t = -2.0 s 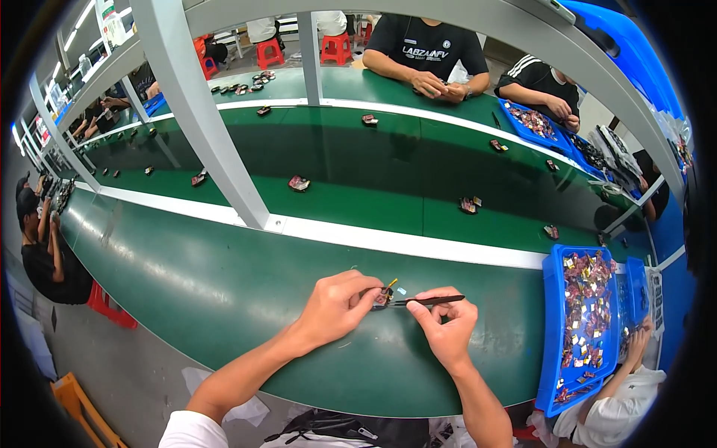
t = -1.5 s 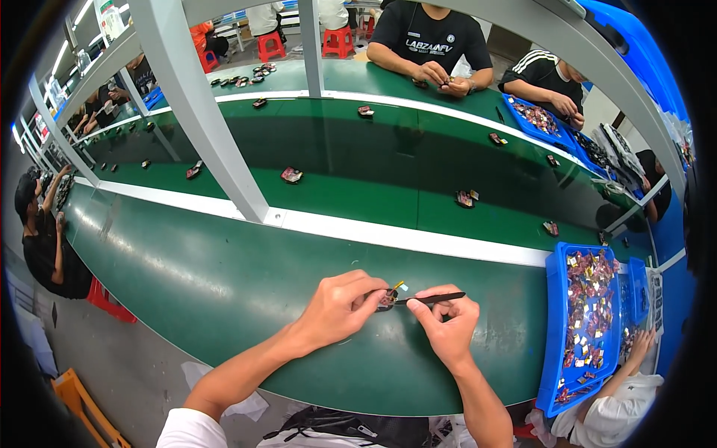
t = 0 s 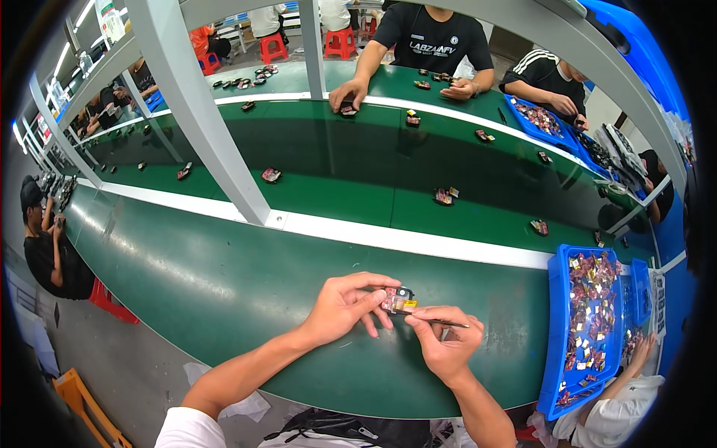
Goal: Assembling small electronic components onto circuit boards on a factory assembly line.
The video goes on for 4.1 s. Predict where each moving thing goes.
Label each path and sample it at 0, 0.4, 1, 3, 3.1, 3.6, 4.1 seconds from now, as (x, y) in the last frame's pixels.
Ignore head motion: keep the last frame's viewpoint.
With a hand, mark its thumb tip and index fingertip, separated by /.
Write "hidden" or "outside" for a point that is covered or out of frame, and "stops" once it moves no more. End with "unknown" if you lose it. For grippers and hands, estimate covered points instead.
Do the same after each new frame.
black tweezers: hidden (436, 319) (426, 324) (417, 312) (415, 311) (421, 314) (430, 305)
small black housing with red circuit board: (399, 300) (399, 300) (399, 299) (306, 187) stops
small black housing with red circuit board: (445, 196) (445, 196) (445, 196) (396, 201) (395, 206) (385, 271) (387, 300)
left hand: (385, 293)/(397, 284) (386, 295)/(397, 286) (385, 296)/(395, 285) (388, 195)/(380, 192) (385, 201)/(379, 198) (376, 261)/(376, 257) (387, 291)/(383, 285)

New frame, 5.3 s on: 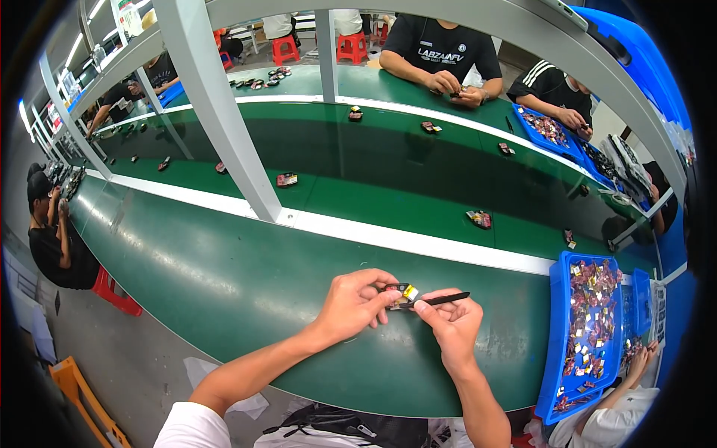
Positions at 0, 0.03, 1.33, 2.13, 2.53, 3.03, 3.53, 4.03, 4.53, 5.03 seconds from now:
black tweezers: (435, 300) (435, 300) (437, 315) (439, 310) (433, 323) (428, 329) (431, 310) (425, 306) (420, 308) (427, 303)
small black housing with red circuit board: (400, 296) (400, 296) (400, 296) (399, 292) (399, 291) (401, 296) (396, 250) (342, 185) stops
small black housing with red circuit board: (479, 220) (479, 220) (479, 220) (479, 220) (479, 220) (479, 220) (479, 220) (479, 220) (408, 199) (399, 227)
left hand: (394, 294)/(396, 285) (394, 294)/(396, 285) (397, 294)/(406, 287) (395, 296)/(405, 284) (396, 296)/(405, 284) (396, 296)/(402, 287) (377, 241)/(379, 237) (382, 191)/(375, 186) (395, 190)/(391, 193) (384, 215)/(381, 220)
right hand: (421, 304)/(426, 297) (421, 304)/(426, 297) (416, 311)/(423, 310) (421, 309)/(429, 306) (413, 317)/(419, 315) (411, 318)/(411, 320) (414, 306)/(419, 305) stops

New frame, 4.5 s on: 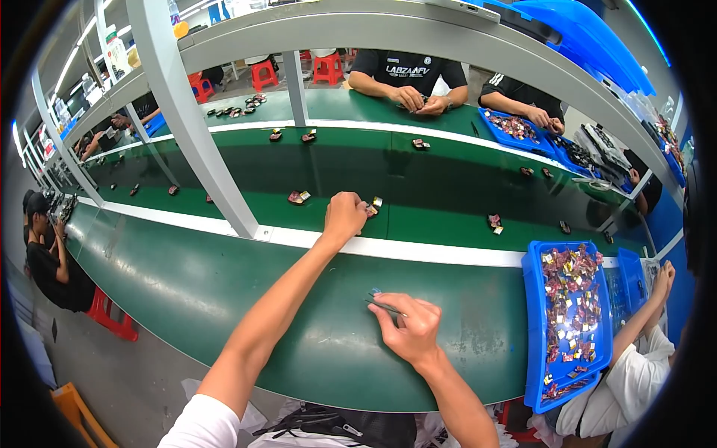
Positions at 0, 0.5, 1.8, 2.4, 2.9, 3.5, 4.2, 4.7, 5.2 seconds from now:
black tweezers: (387, 307) (393, 302) (398, 305) (399, 302) (400, 302) (401, 313) (401, 312) (398, 314) (404, 311)
small black housing with red circuit board: (369, 208) (356, 233) (345, 292) stops
left hand: (362, 203)/(359, 206) (351, 226)/(349, 231) (357, 295)/(355, 291) (360, 298)/(360, 293) (358, 296)/(361, 293) stops

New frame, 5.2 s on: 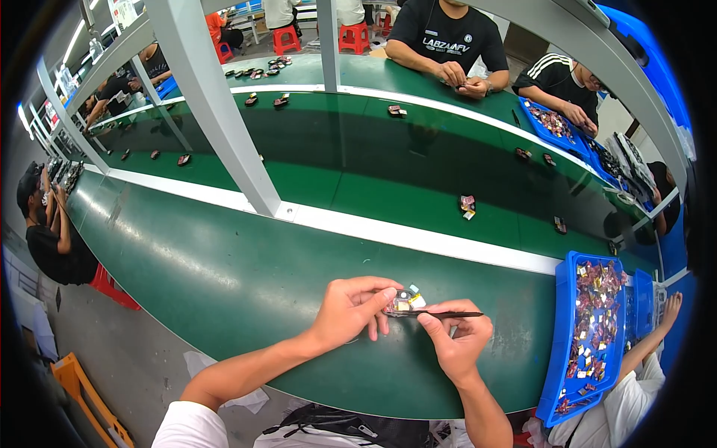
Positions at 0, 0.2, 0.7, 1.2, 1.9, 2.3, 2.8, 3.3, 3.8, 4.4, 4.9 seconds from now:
black tweezers: (444, 315) (441, 316) (441, 314) (442, 315) (443, 317) (444, 319) (442, 319) (443, 316) (435, 323) (426, 337) (432, 331)
right hand: (422, 313)/(431, 309) (421, 312)/(430, 309) (420, 314)/(428, 309) (418, 315)/(428, 309) (422, 313)/(430, 311) (423, 313)/(432, 312) (422, 316)/(432, 313) (421, 314)/(431, 310) (414, 320)/(422, 316) (409, 327)/(416, 329) (410, 325)/(420, 326)

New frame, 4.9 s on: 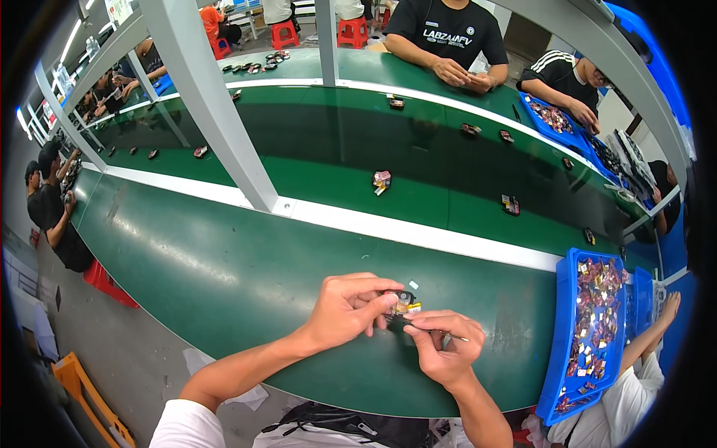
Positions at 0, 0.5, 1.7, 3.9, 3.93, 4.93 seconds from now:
black tweezers: (431, 329) (432, 334) (434, 333) (443, 300) stops
small black housing with red circuit board: (401, 306) (403, 309) (405, 306) (348, 176) stops
small black housing with red circuit board: (382, 180) (382, 180) (382, 180) (405, 304) (405, 304) (411, 300)
right hand: (408, 323)/(418, 324) (409, 325)/(417, 327) (409, 326)/(419, 327) (422, 301)/(431, 297) stops

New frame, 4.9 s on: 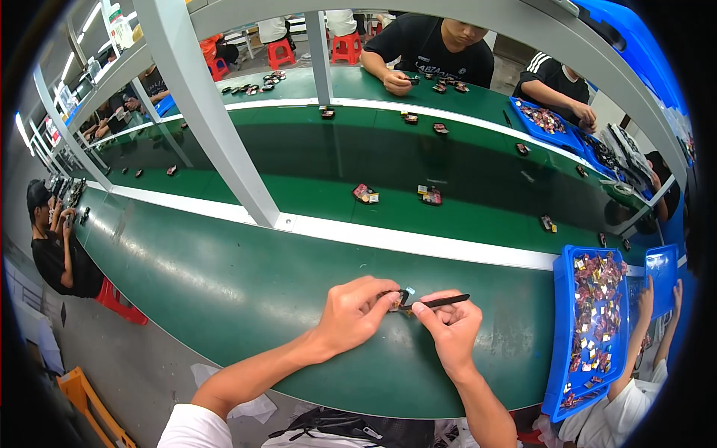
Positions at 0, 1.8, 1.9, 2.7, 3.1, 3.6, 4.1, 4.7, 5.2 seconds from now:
black tweezers: (436, 302) (438, 333) (438, 333) (421, 346) (421, 357) (411, 360) (419, 354) (442, 318) (426, 317)
small black housing with red circuit board: (400, 301) (403, 310) (402, 309) (395, 311) (397, 312) (393, 309) (398, 302) (395, 229) (401, 198)
left hand: (393, 295)/(395, 287) (392, 303)/(399, 291) (391, 302)/(397, 290) (385, 308)/(393, 295) (389, 312)/(394, 296) (388, 306)/(389, 295) (393, 302)/(392, 287) (396, 224)/(395, 221) (348, 186)/(336, 199)
right hand: (417, 304)/(424, 301) (416, 326)/(423, 326) (415, 327)/(423, 326) (406, 337)/(409, 334) (413, 346)/(405, 341) (407, 343)/(397, 339) (414, 337)/(407, 333) (432, 309)/(440, 310) (417, 310)/(423, 309)

